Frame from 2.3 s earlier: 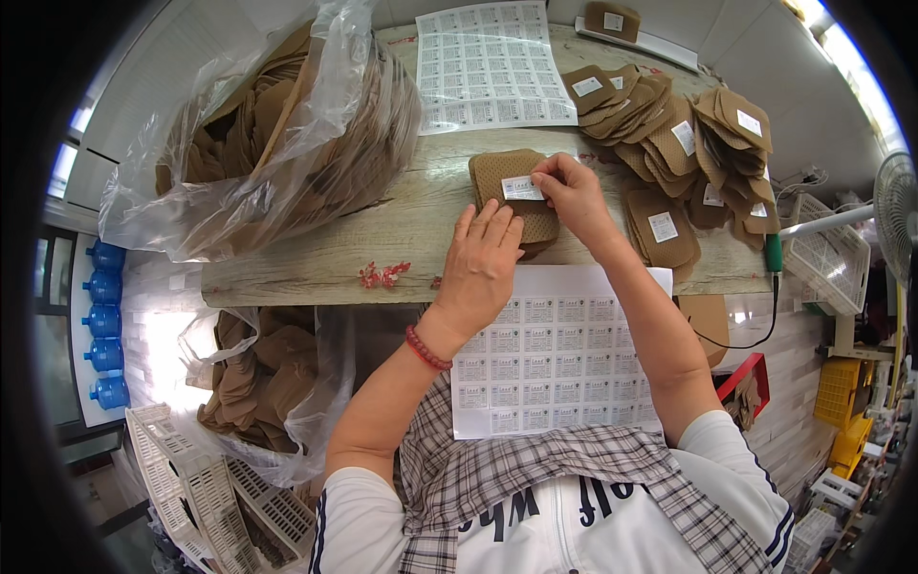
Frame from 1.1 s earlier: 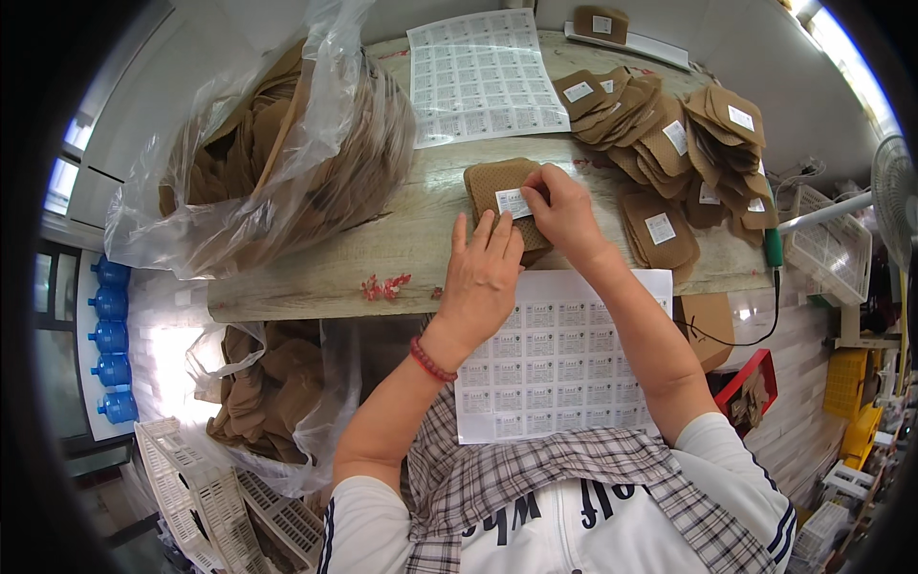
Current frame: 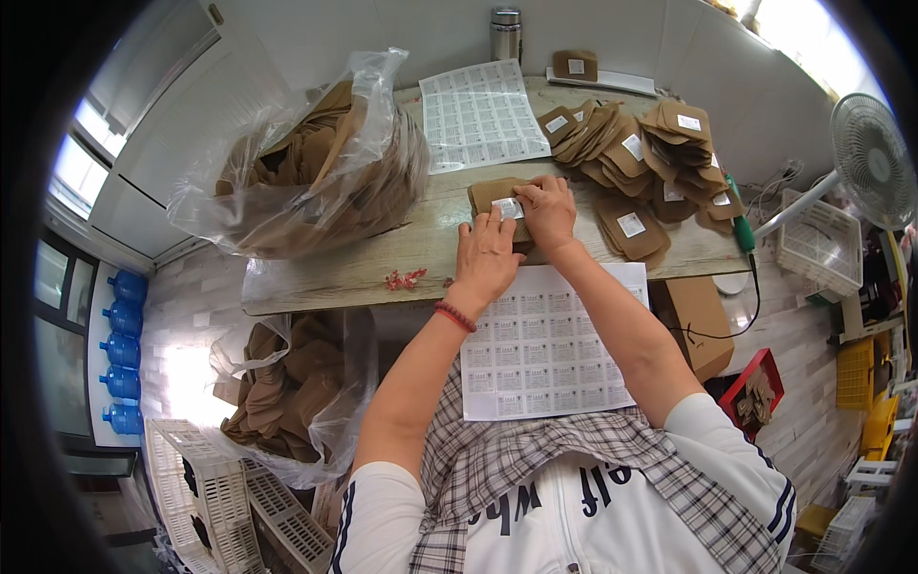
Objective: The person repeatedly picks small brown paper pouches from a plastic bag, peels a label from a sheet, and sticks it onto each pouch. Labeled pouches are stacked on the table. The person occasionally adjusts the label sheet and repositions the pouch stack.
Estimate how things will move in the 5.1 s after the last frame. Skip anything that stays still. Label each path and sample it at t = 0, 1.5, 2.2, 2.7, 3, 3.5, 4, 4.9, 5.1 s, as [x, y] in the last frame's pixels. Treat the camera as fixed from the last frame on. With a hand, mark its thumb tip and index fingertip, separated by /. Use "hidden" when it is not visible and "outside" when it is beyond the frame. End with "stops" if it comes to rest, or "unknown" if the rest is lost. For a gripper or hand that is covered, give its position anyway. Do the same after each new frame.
white label sheet: [548, 344] [555, 342] [541, 345] [509, 364] [485, 361] [469, 347] [475, 347] [450, 324] [450, 324]
brown pouch: [503, 210] [620, 214] stops
small white label: [508, 208] [622, 212] stops
small white label: hidden hidden hidden hidden hidden hidden [537, 283] [523, 198] [522, 205]
left hand: [518, 257]/[510, 224] [452, 299]/[445, 297] [436, 312]/[429, 288] [395, 330]/[391, 330] [466, 303]/[468, 290] [516, 284]/[513, 282] [521, 284]/[520, 283] [517, 257]/[512, 260] [515, 257]/[512, 260]
right hand: [522, 197]/[521, 187] [642, 287]/[650, 277] [629, 282]/[625, 258] [587, 295]/[590, 290] [551, 296]/[555, 292] [554, 281]/[551, 270] [558, 282]/[557, 276] [531, 186]/[533, 191] [528, 193]/[531, 197]

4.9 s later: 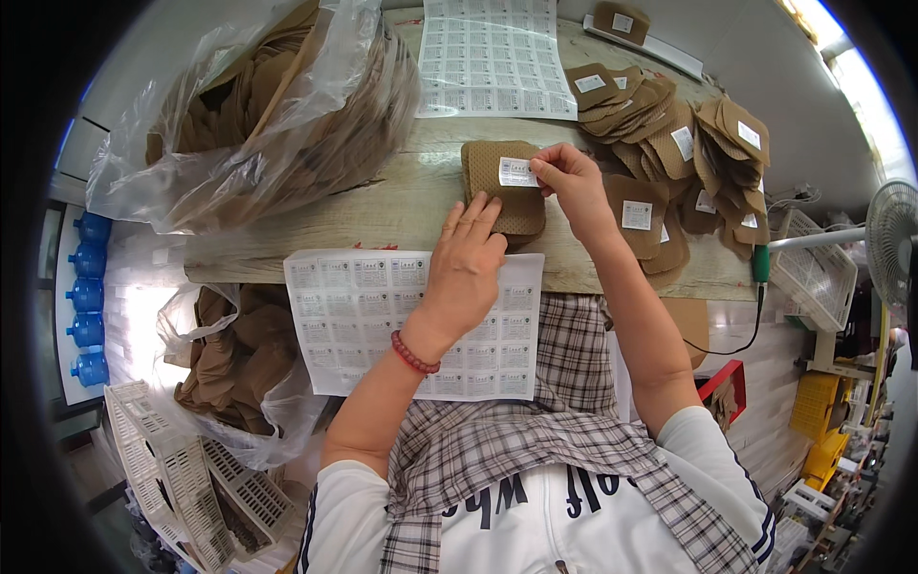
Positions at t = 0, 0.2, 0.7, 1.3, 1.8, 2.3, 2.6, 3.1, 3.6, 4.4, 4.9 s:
white label sheet: [409, 324] [409, 324] [409, 324] [409, 324] [409, 324] [409, 324] [409, 324] [434, 340] [432, 349] [432, 347] [436, 336]
brown pouch: [505, 185] [505, 185] [505, 185] [505, 185] [505, 185] [501, 182] [519, 170] [638, 200] stops
small white label: [518, 172] [516, 179] [512, 182] [506, 187] [506, 184] [504, 180] [524, 166] [640, 200] stops
small white label: hidden hidden hidden hidden hidden hidden hidden hidden hidden [542, 302] [500, 185]
left hand: [497, 251]/[491, 256] [496, 251]/[491, 254] [495, 252]/[491, 253] [493, 250]/[490, 252] [491, 249]/[489, 249] [493, 246]/[487, 245] [491, 244]/[486, 241] [516, 264]/[510, 257] [477, 266]/[477, 264] [470, 268]/[463, 272] [481, 261]/[478, 263]
right hand: [532, 160]/[533, 165] [525, 166]/[528, 171] [522, 172]/[527, 174] [519, 175]/[524, 169] [530, 168]/[532, 166] [521, 168]/[537, 157] [537, 159]/[557, 128] [531, 278]/[535, 251] [530, 278]/[523, 273] [555, 280]/[559, 279] [511, 169]/[513, 174]

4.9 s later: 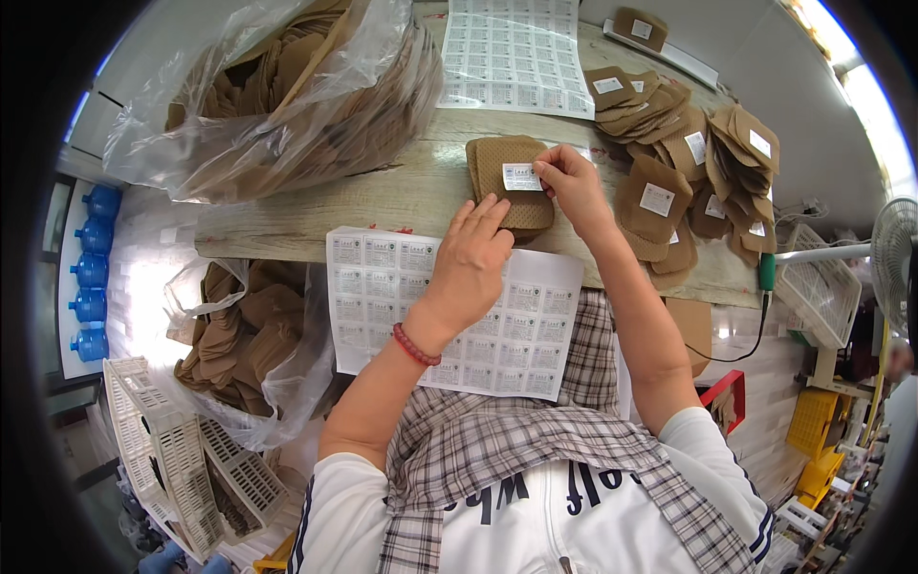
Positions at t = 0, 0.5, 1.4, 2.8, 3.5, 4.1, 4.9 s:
white label sheet: [456, 319] [456, 319] [456, 319] [493, 340] [482, 338] [474, 334] [470, 319]
brown pouch: [514, 181] [514, 181] [511, 181] [646, 204] stops
small white label: [522, 177] [519, 178] [514, 182] [644, 206] stops
small white label: hidden hidden hidden hidden hidden [549, 290] [517, 181]
left hand: [501, 248]/[499, 250] [500, 247]/[499, 250] [498, 249]/[498, 251] [539, 250]/[534, 246] [502, 261]/[499, 253] [498, 261]/[495, 259] [494, 250]/[493, 251]
right hand: [534, 162]/[535, 167] [531, 168]/[535, 168] [540, 161]/[544, 148] [553, 263]/[560, 233] [555, 271]/[549, 266] [570, 273]/[572, 273] [532, 170]/[534, 174]

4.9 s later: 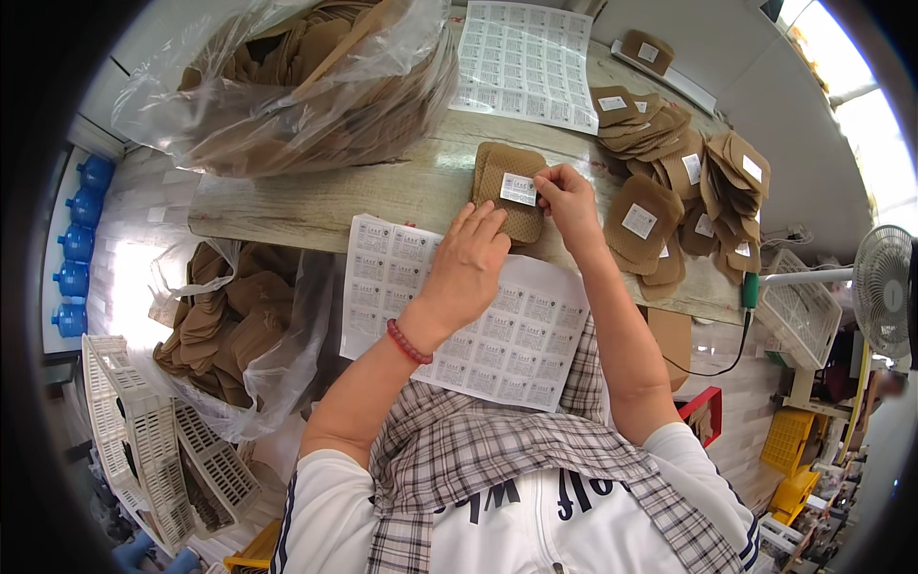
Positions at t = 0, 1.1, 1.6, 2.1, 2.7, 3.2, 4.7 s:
white label sheet: [468, 319] [468, 319] [468, 319] [492, 321] [484, 336] [486, 334] [490, 321]
brown pouch: [512, 192] [512, 193] [535, 191] [643, 215] stops
small white label: [519, 188] [514, 193] [538, 189] [646, 214] stops
small white label: hidden hidden hidden hidden hidden [504, 272] [513, 180]
left hand: [495, 251]/[494, 252] [494, 249]/[493, 251] [491, 250]/[488, 248] [520, 258]/[517, 250] [490, 264]/[489, 260] [483, 261]/[481, 253] [490, 244]/[489, 247]
right hand: [535, 178]/[536, 182] [545, 177]/[555, 160] [583, 172]/[588, 169] [546, 271]/[554, 244] [528, 276]/[527, 267] [526, 270]/[529, 269] [528, 171]/[531, 175]

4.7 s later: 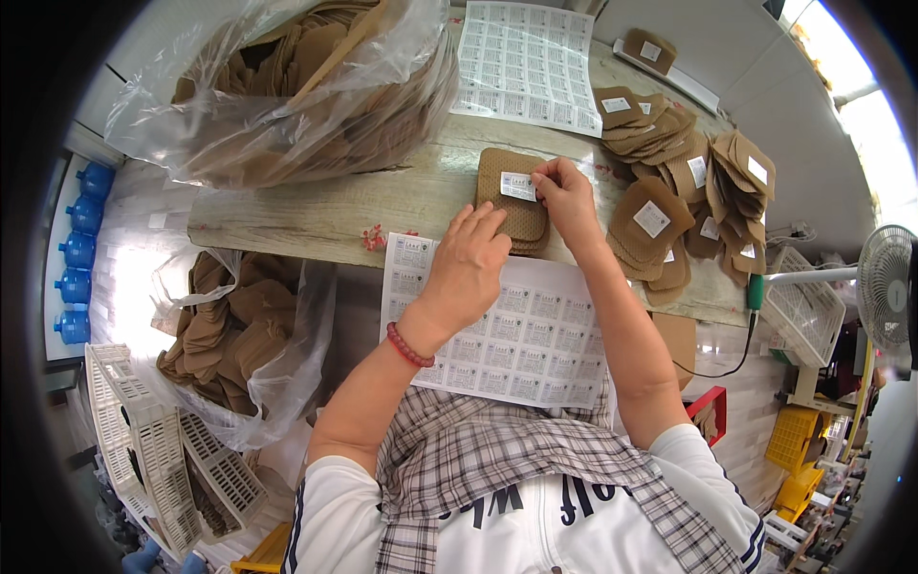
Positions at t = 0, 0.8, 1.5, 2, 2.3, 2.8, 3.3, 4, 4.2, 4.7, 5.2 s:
left hand: [496, 252]/[495, 255] [495, 251]/[494, 252] [497, 250]/[496, 248] [512, 204]/[520, 161] [505, 218]/[509, 161] [500, 238]/[504, 215] [497, 242]/[505, 214] [502, 245]/[511, 207] stops
right hand: [533, 176]/[536, 179] [530, 183]/[537, 177] [530, 184]/[535, 177] [532, 181]/[536, 182] [552, 192]/[555, 195] [534, 174]/[537, 176] [532, 179]/[536, 178] [541, 174]/[549, 163] [543, 168]/[549, 164] [538, 173]/[542, 174] [530, 177]/[549, 149]

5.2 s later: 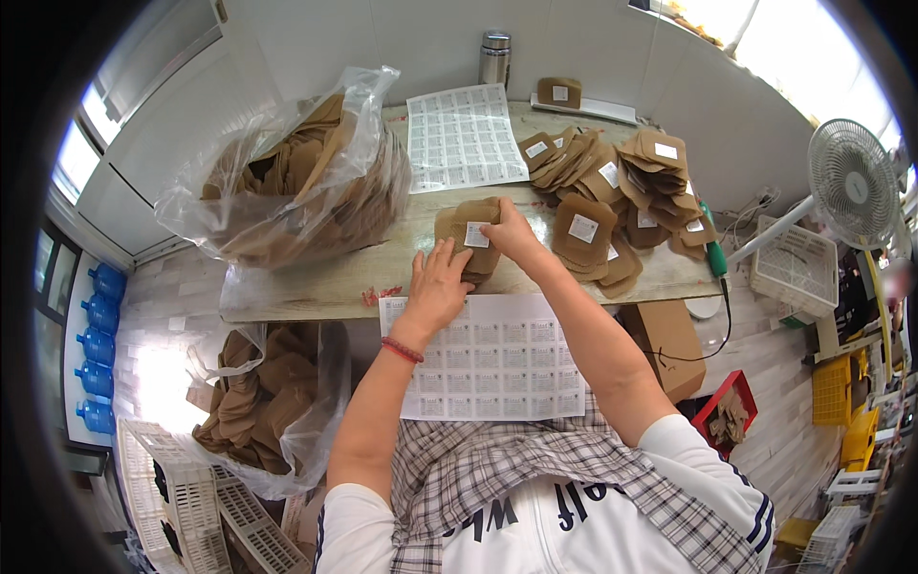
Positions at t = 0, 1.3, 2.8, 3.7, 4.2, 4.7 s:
brown pouch: [476, 235] [581, 232] stops
brown pouch: hidden [461, 245] [461, 245] [461, 245] [461, 245] [477, 235]
small white label: [478, 234] [581, 232] stops
left hand: [466, 285]/[466, 250] [440, 299]/[440, 302] [454, 288]/[453, 289] [456, 290]/[453, 293] [456, 288]/[454, 290] [451, 294]/[450, 293]
right hand: [479, 229]/[490, 204] [479, 306]/[477, 302] [479, 231]/[483, 232] [476, 238]/[481, 230] [484, 217]/[487, 216] [504, 202]/[504, 202]

